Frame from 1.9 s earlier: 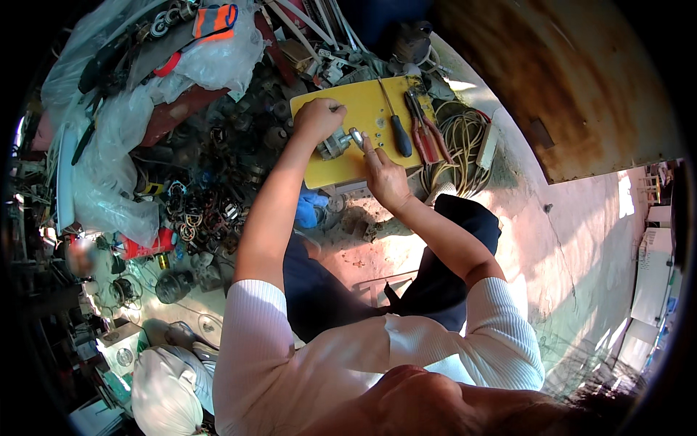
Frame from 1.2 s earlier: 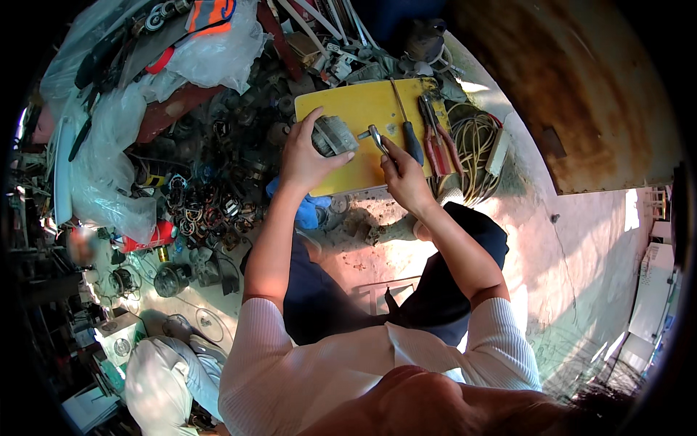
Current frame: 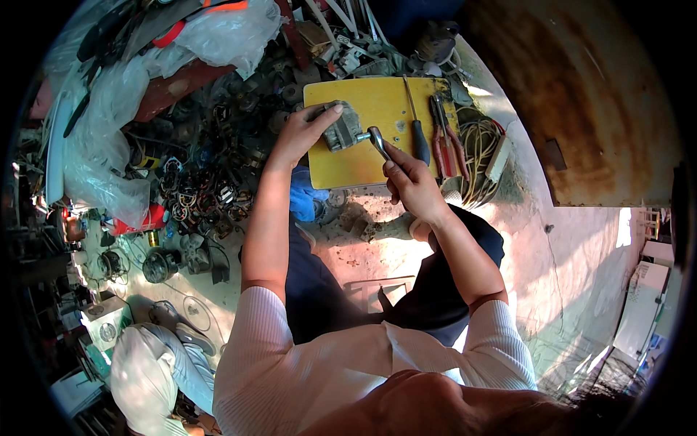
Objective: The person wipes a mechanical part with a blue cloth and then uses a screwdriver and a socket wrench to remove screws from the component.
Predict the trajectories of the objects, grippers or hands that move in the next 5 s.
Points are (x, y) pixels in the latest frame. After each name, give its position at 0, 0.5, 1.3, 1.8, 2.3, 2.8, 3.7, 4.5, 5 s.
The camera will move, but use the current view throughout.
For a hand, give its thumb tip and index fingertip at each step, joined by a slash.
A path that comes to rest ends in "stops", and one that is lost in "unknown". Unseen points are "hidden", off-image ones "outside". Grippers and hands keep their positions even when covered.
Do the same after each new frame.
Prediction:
gray finned metal part: (340, 125) (337, 121) (341, 124) (354, 142) (349, 134) (353, 128) stops
ratchet socket wrench with black grip: (390, 159) (389, 154) (395, 126) (385, 109) (366, 101) (364, 103) (356, 110) (366, 114) (371, 126)
left hand: (338, 108)/(339, 110) (339, 105)/(320, 91) (353, 127)/(326, 103) (356, 131)/(350, 122) (358, 126)/(338, 110) (367, 148)/(337, 111) (363, 145)/(337, 112) (365, 147)/(339, 112) (366, 150)/(341, 111)
right hand: (385, 164)/(381, 145) (388, 150)/(377, 135) (387, 119)/(382, 128) (377, 109)/(382, 116) (373, 104)/(371, 107) (360, 104)/(362, 110) (371, 125)/(374, 120) (369, 109)/(370, 116) (381, 143)/(378, 108)

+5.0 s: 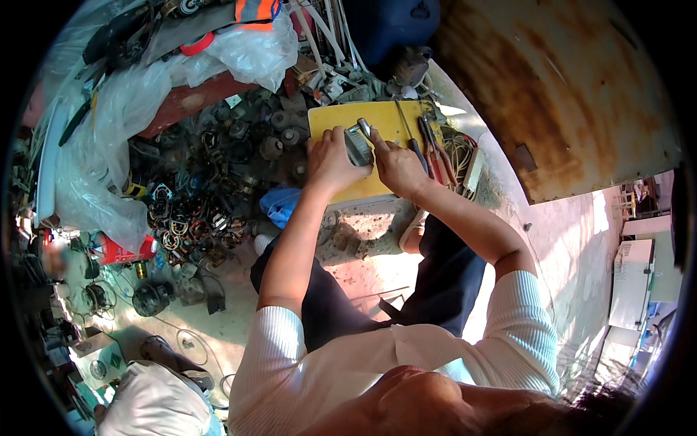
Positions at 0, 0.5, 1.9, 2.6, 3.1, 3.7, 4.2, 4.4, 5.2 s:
ratchet socket wrench with black grip: (377, 143) (377, 142) (431, 137) (424, 146) stops
red-handled socket screwdriver: (428, 149) (428, 149) (428, 149) (428, 149) (434, 144) (418, 110) (414, 115) (405, 120) (402, 118)
left hand: (367, 166)/(342, 132) (365, 171)/(338, 130) (363, 172)/(338, 129) (363, 172)/(336, 128) (363, 172)/(337, 119) (357, 174)/(330, 124) (357, 173)/(333, 130) stops
right hand: (380, 159)/(376, 128) (376, 154)/(372, 135) (422, 128)/(423, 127) (428, 152)/(433, 150) (425, 144)/(431, 143) (418, 130)/(416, 114) (442, 111)/(432, 112) (432, 113)/(422, 117) (435, 112)/(428, 109)

